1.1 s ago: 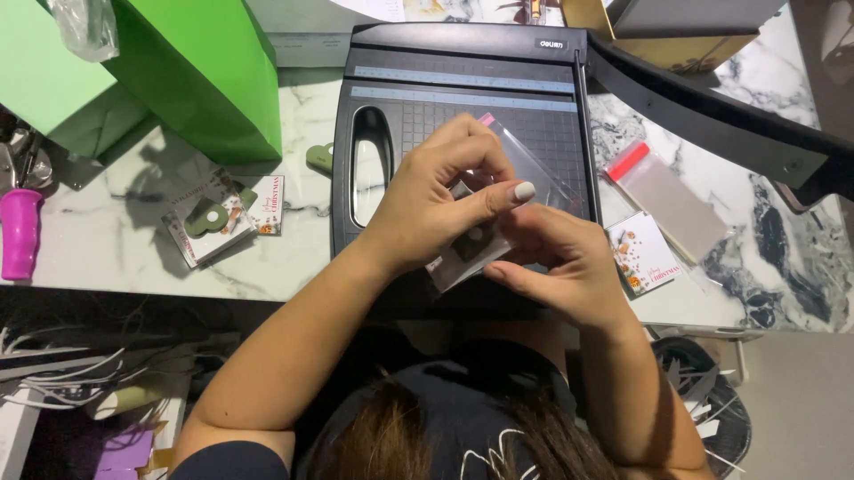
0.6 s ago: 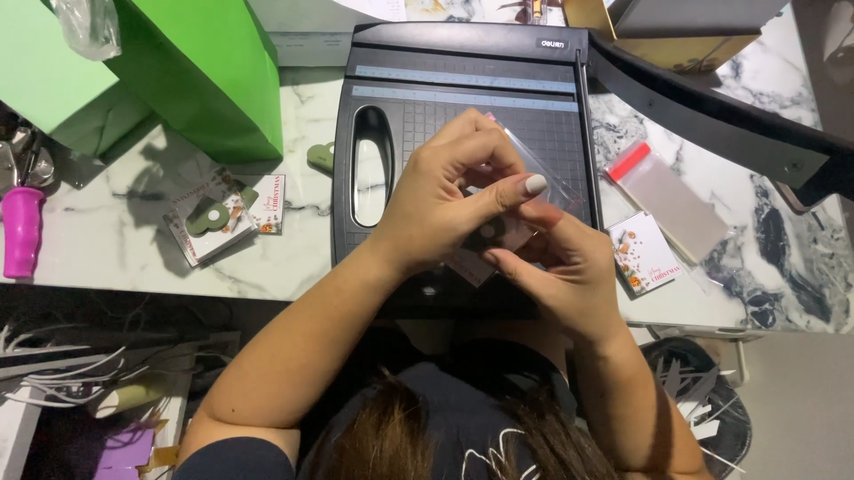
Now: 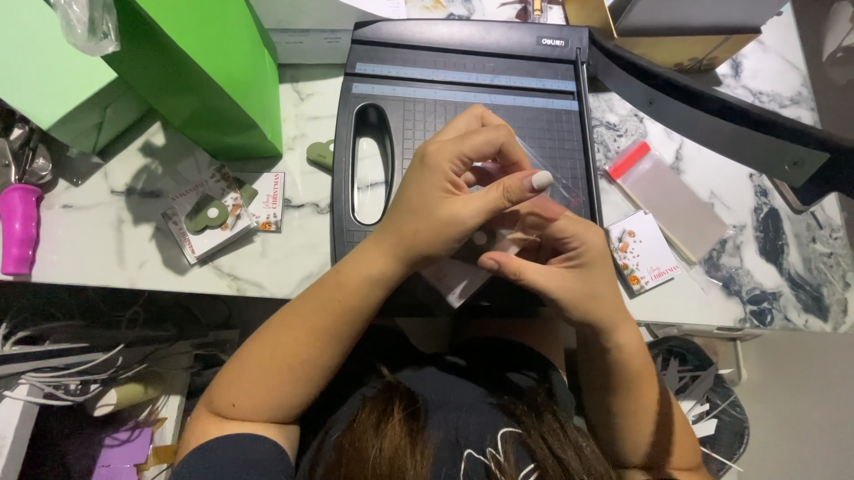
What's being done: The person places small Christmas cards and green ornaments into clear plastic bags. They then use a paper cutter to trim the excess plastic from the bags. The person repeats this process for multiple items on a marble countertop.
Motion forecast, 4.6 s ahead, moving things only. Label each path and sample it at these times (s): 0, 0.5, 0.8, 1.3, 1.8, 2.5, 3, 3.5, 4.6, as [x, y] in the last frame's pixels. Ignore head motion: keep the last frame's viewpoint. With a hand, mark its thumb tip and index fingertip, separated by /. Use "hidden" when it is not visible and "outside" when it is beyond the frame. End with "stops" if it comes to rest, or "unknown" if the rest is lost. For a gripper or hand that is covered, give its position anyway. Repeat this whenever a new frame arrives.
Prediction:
clear plastic bag with Christmas card and green heart ornament: [480, 251] [520, 191] [482, 213] [501, 214] [499, 242] [505, 238] [509, 240] [522, 250] [502, 230]
left hand: [544, 178]/[525, 187] [485, 237]/[444, 164] [491, 248]/[451, 175] [486, 248]/[441, 175] [536, 191]/[536, 154] [571, 177]/[565, 186] [576, 177]/[572, 188] [584, 189]/[580, 196] [583, 169]/[558, 183]
right hand: [486, 262]/[493, 226] [546, 203]/[566, 181] [509, 237]/[517, 206] [532, 248]/[535, 211] [527, 262]/[530, 226] [522, 265]/[537, 221] [530, 267]/[550, 229] [545, 276]/[563, 243] [520, 267]/[538, 223]

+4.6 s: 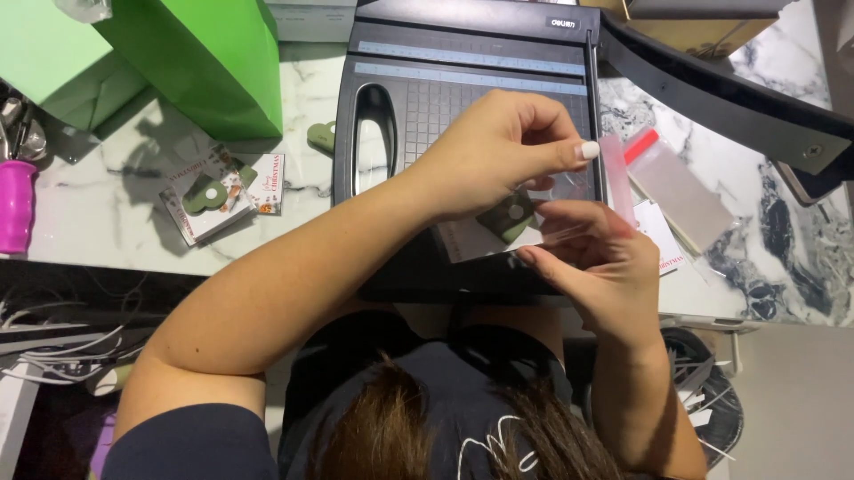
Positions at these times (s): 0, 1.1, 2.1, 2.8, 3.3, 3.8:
clear plastic bag with Christmas card and green heart ornament: [507, 216] [514, 196] [505, 231] [510, 217] [507, 206] [501, 207]
left hand: [593, 154]/[566, 168] [490, 184]/[485, 170] [506, 247]/[485, 168] [494, 216]/[465, 165] [490, 206]/[463, 162] [486, 206]/[464, 156]
right hand: [524, 254]/[543, 209] [534, 237]/[548, 204] [534, 243]/[531, 219] [504, 247]/[512, 241] [495, 238]/[503, 222] [488, 240]/[498, 239]

